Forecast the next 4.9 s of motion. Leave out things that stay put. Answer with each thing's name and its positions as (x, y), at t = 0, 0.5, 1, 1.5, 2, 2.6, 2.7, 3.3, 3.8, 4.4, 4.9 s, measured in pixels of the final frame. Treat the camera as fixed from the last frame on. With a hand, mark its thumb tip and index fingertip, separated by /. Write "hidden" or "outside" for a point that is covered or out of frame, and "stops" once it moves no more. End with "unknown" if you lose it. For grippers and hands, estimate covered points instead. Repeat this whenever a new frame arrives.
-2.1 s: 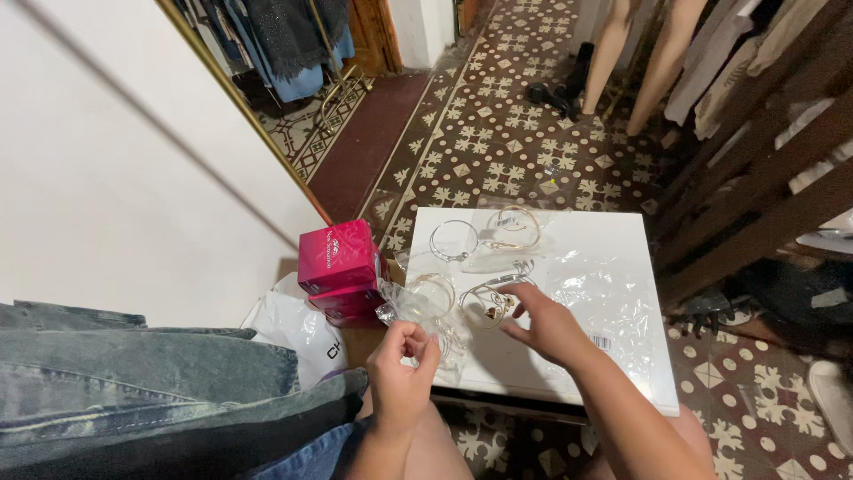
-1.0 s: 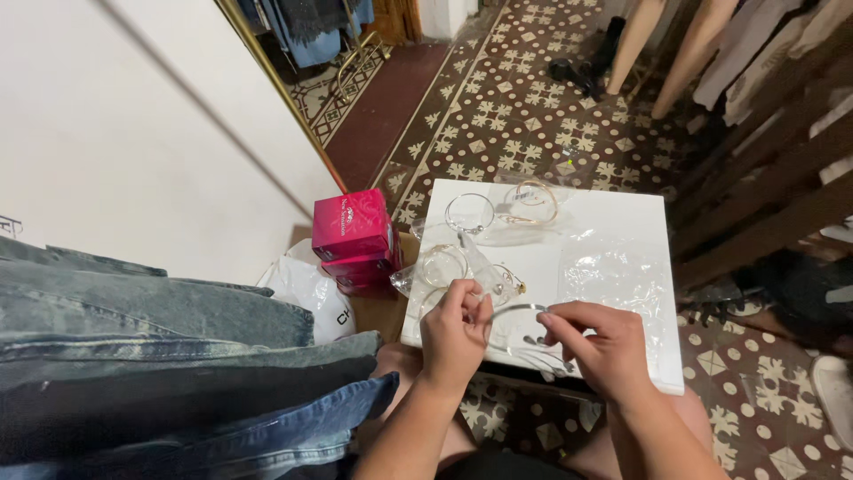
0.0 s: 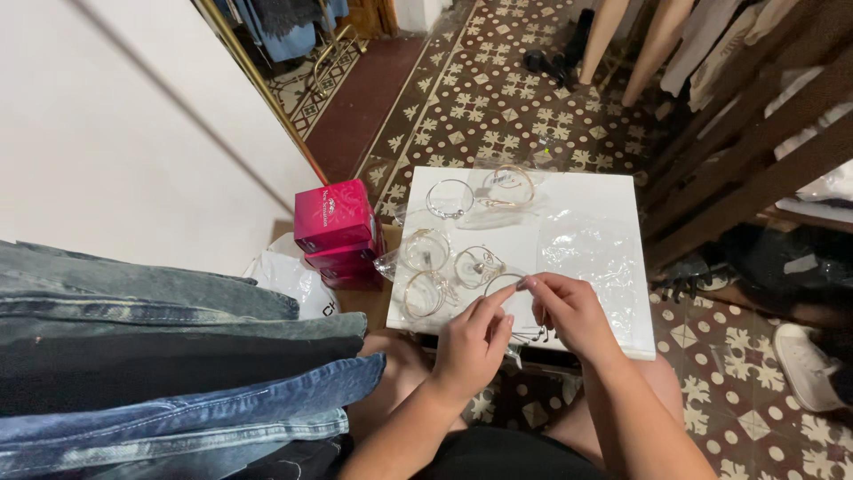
silver cuff bracelet with teardrop tips: (512, 304) (494, 299) (493, 285) (488, 283) (487, 268) (471, 277) (478, 278) (502, 334) (510, 347) (493, 329) (498, 310)
small clear plastic bag: (500, 333) (488, 295) (480, 278) (475, 267) (469, 248) (457, 271) (464, 270) (504, 343) (506, 351) (497, 328) (487, 305)
left hand: (505, 315)/(514, 289) (497, 310)/(495, 285) (493, 295)/(491, 286) (504, 314)/(510, 321) (508, 317)/(504, 319) (536, 317)/(524, 324) (518, 304)/(509, 311) (452, 293)/(456, 287) (490, 313)/(487, 306) (454, 283)/(458, 288) (462, 296)/(446, 261)
right hand: (529, 278)/(518, 296) (503, 304)/(506, 278) (509, 328)/(506, 268) (511, 299)/(515, 276) (520, 295)/(516, 274) (495, 289)/(493, 271) (514, 300)/(497, 274) (513, 319)/(518, 325) (529, 313)/(533, 324) (519, 305)/(541, 265) (512, 304)/(511, 286)

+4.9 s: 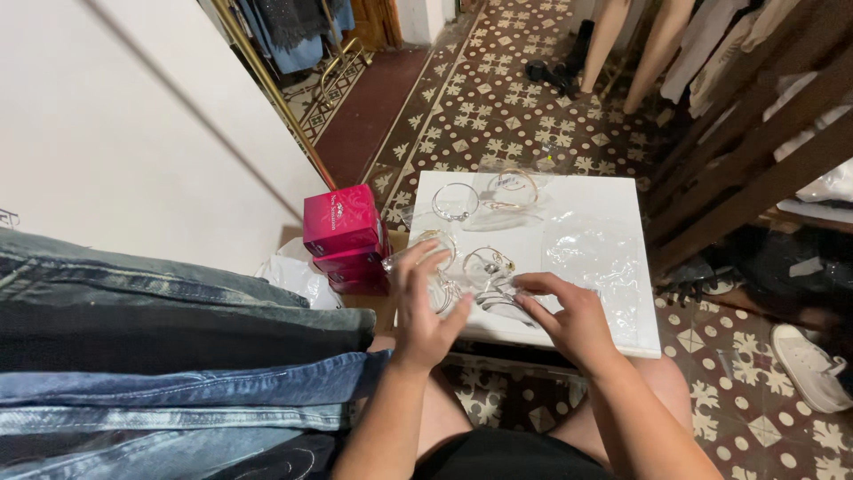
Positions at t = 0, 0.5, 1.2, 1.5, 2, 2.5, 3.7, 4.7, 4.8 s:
silver cuff bracelet with teardrop tips: (501, 305) (490, 312) (499, 328) (486, 330) (493, 331) (491, 333) (495, 358) (519, 232) (516, 235)
small clear plastic bag: (490, 301) (485, 307) (492, 323) (487, 332) (493, 329) (493, 335) (501, 364) (513, 232) (511, 236)
left hand: (466, 289)/(450, 256) (478, 276)/(470, 292) (487, 334)/(454, 258) (471, 285)/(480, 290) (458, 280)/(462, 296) (445, 294)/(445, 306) (470, 303)/(465, 304) (502, 303)/(514, 289) (503, 302)/(513, 290)
right hand: (515, 300)/(513, 283) (514, 310)/(517, 309) (521, 284)/(520, 278) (519, 285)/(519, 285) (521, 286)/(519, 290) (524, 315)/(516, 316) (521, 312)/(526, 300) (547, 207)/(552, 196) (543, 212)/(556, 196)

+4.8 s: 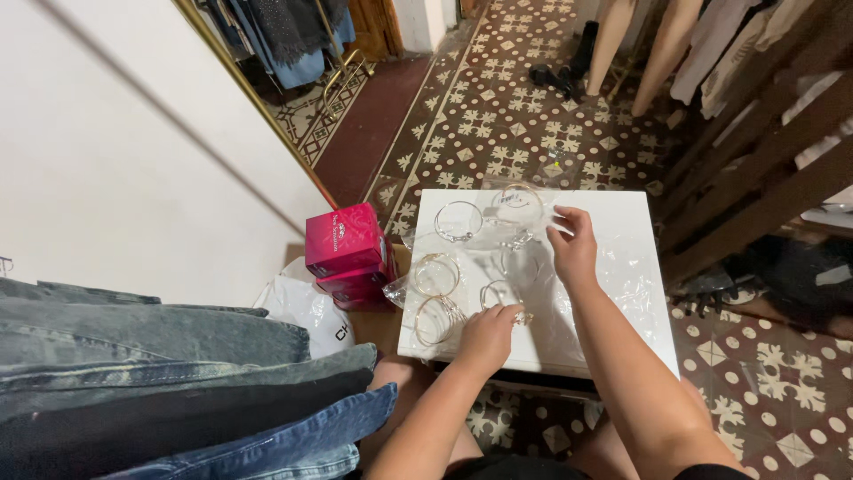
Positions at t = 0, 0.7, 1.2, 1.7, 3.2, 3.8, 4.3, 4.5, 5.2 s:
silver cuff bracelet with teardrop tips: (521, 253) (506, 276) stops
small clear plastic bag: (516, 253) (504, 280) (504, 280) (504, 280) (504, 280) (504, 280) (504, 280) (504, 280) hidden
gold spiral cuff bracelet: (501, 299) (508, 339) (419, 255) (471, 258) (672, 288) (677, 266) (578, 291) (569, 297) (544, 304)
thin silver bangle with charms: (458, 221) (454, 205) (452, 196) (454, 245) (698, 267) (701, 228) (564, 265) (556, 269) (538, 280)
large clear plastic bag with barcode: (616, 283) (616, 283) (616, 283) (616, 283) (586, 329) (533, 305) (468, 247) (466, 263) (486, 264)
left hand: (509, 323)/(520, 310) (497, 340)/(506, 330) (406, 273)/(405, 264) (446, 270)/(448, 263) (585, 406)/(604, 358) (490, 342)/(499, 310) (442, 293)/(480, 294) (451, 328)/(483, 299) (462, 278)/(484, 267)
right hand: (548, 229)/(561, 212) (465, 218)/(464, 218) (456, 214)/(461, 214) (494, 248)/(487, 253) (694, 266)/(705, 273) (697, 243)/(709, 238) (580, 250)/(575, 269) (568, 255)/(558, 266) (518, 288)/(523, 269)

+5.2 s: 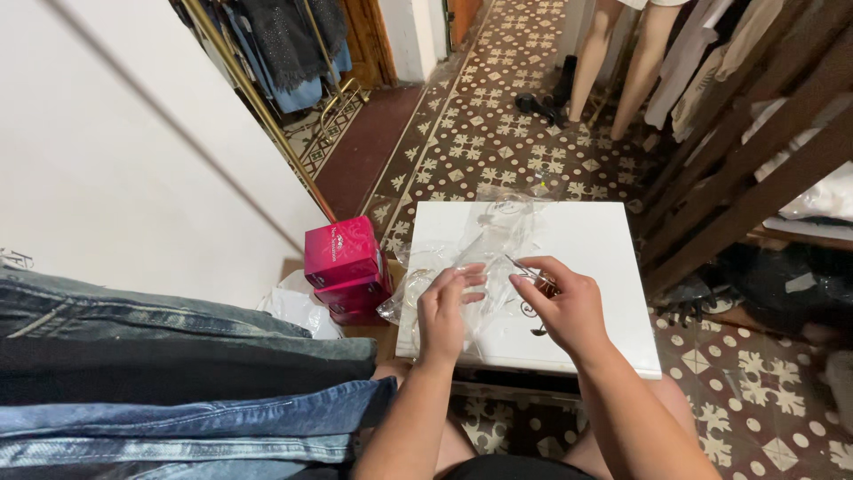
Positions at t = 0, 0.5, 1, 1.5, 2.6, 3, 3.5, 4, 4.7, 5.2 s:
gold spiral cuff bracelet: (536, 296) (523, 296) (569, 295) (532, 311) (541, 311) (536, 314) (533, 289) (517, 308) (542, 339) (509, 329)
thin silver bangle with charms: (530, 273) (514, 280) (562, 262) (525, 279) (540, 275) (523, 282) (524, 272) (526, 325) (556, 336) (522, 325)
large clear plastic bag with barcode: (482, 264) (480, 257) (480, 275) (481, 267) (484, 264) (488, 266) (482, 270) (514, 316) (534, 319) (515, 306)
left hand: (461, 275)/(481, 266) (478, 284)/(490, 268) (489, 285)/(492, 259) (498, 270)/(500, 261) (505, 272)/(499, 291) (540, 304)/(524, 321) (535, 317)/(522, 337) (495, 276)/(494, 296) (522, 327)/(514, 296) (485, 293)/(471, 302)
right hand: (512, 285)/(516, 268) (499, 297)/(509, 294) (591, 261)/(579, 273) (547, 272)/(533, 300) (581, 277)/(552, 281) (555, 278)/(529, 275) (541, 279)/(535, 253) (524, 314)/(520, 295) (575, 294)/(574, 297) (540, 295)/(531, 293)

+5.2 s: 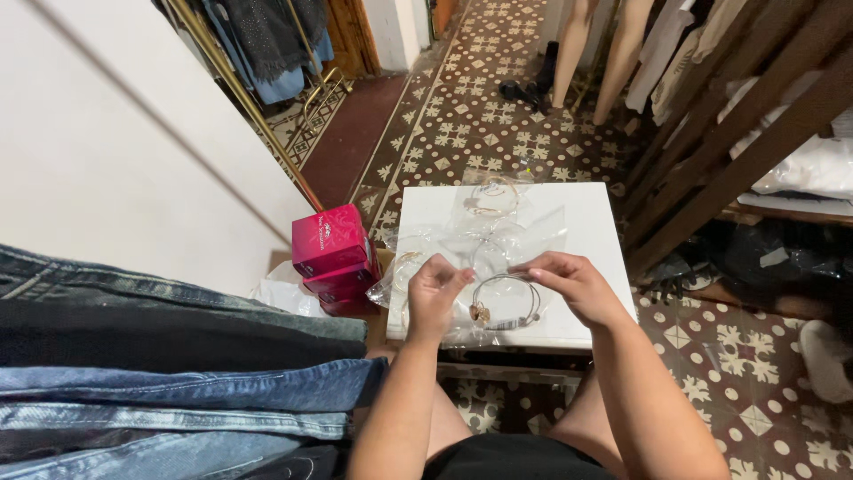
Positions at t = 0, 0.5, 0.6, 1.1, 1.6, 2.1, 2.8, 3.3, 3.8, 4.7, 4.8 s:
silver cuff bracelet with teardrop tips: (493, 253) (493, 253) (493, 253) (493, 253) (493, 253) (493, 253) (493, 253) (493, 253) (493, 256) (516, 277) (518, 276)
small clear plastic bag: (490, 252) (490, 252) (490, 252) (490, 252) (490, 252) (490, 252) (490, 252) (490, 252) (491, 258) (513, 275) (517, 274)
gold spiral cuff bracelet: (498, 305) (492, 294) (495, 291) (521, 307) (508, 302) (504, 316) (589, 212) (580, 194) stops
thin silver bangle with charms: (510, 301) (505, 290) (508, 288) (531, 302) (520, 300) (516, 318) (597, 224) (585, 208) stops
large clear plastic bag with barcode: (504, 283) (488, 286) (489, 285) (516, 301) (511, 294) (507, 325) (593, 204) (582, 187) stops
clear bag with two gold bracelets: (404, 283) (404, 283) (404, 283) (404, 283) (404, 283) (404, 283) (404, 283) (425, 274) (423, 291) (432, 263) (433, 254)
left hand: (474, 271)/(461, 281) (431, 259)/(430, 281) (434, 270)/(432, 288) (419, 247)/(432, 252) (451, 262)/(459, 267) (453, 276)/(459, 282) (432, 311)/(442, 313) (408, 312)/(389, 304) (410, 307)/(376, 305) (422, 260)/(415, 257) (420, 248)/(414, 245)
right hand: (528, 271)/(519, 269) (531, 280)/(532, 271) (535, 279)/(538, 275) (546, 260)/(549, 259) (547, 264)/(571, 243) (526, 292)/(526, 289) (622, 190)/(625, 202) (610, 209)/(627, 195) (500, 269)/(524, 242) (532, 289)/(545, 257) (534, 290)/(547, 258)

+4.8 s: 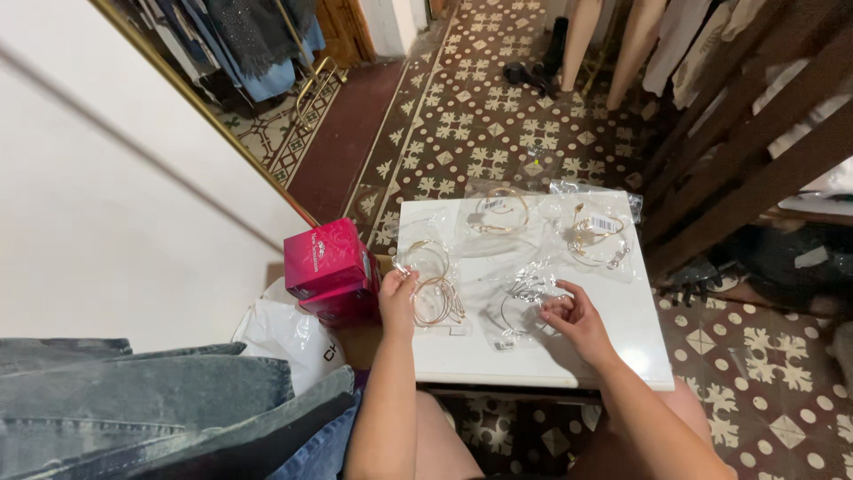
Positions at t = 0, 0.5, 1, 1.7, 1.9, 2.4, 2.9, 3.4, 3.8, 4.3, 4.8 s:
silver cuff bracelet with teardrop tips: (522, 308) (531, 304) (495, 272) (492, 289) (492, 289) (492, 289) (492, 289) (492, 289) (492, 290) (511, 320) (527, 341)
small clear plastic bag: (521, 308) (530, 305) (495, 276) (493, 293) (493, 293) (493, 293) (493, 293) (493, 293) (492, 294) (505, 321) (522, 341)
clear bag with two gold bracelets: (429, 280) (436, 254) (434, 251) (428, 252) stops
left hand: (416, 272)/(409, 267) (420, 243)/(416, 238) (412, 268)/(390, 258) (460, 316)/(498, 301) (344, 292)/(422, 248) (475, 342)/(433, 260) (508, 342)/(473, 279) (455, 352)/(463, 376) (446, 345)/(456, 360) (473, 293)/(483, 288) (493, 341)/(495, 330)
right hand: (541, 318)/(555, 281) (551, 317)/(564, 280) (506, 276)/(532, 251) (597, 299)/(543, 254) (727, 305)/(629, 244) (694, 343)/(640, 249) (514, 343)/(546, 268) (518, 297)/(544, 272) (508, 297)/(520, 276) (538, 313)/(539, 304) (532, 321)/(533, 315)

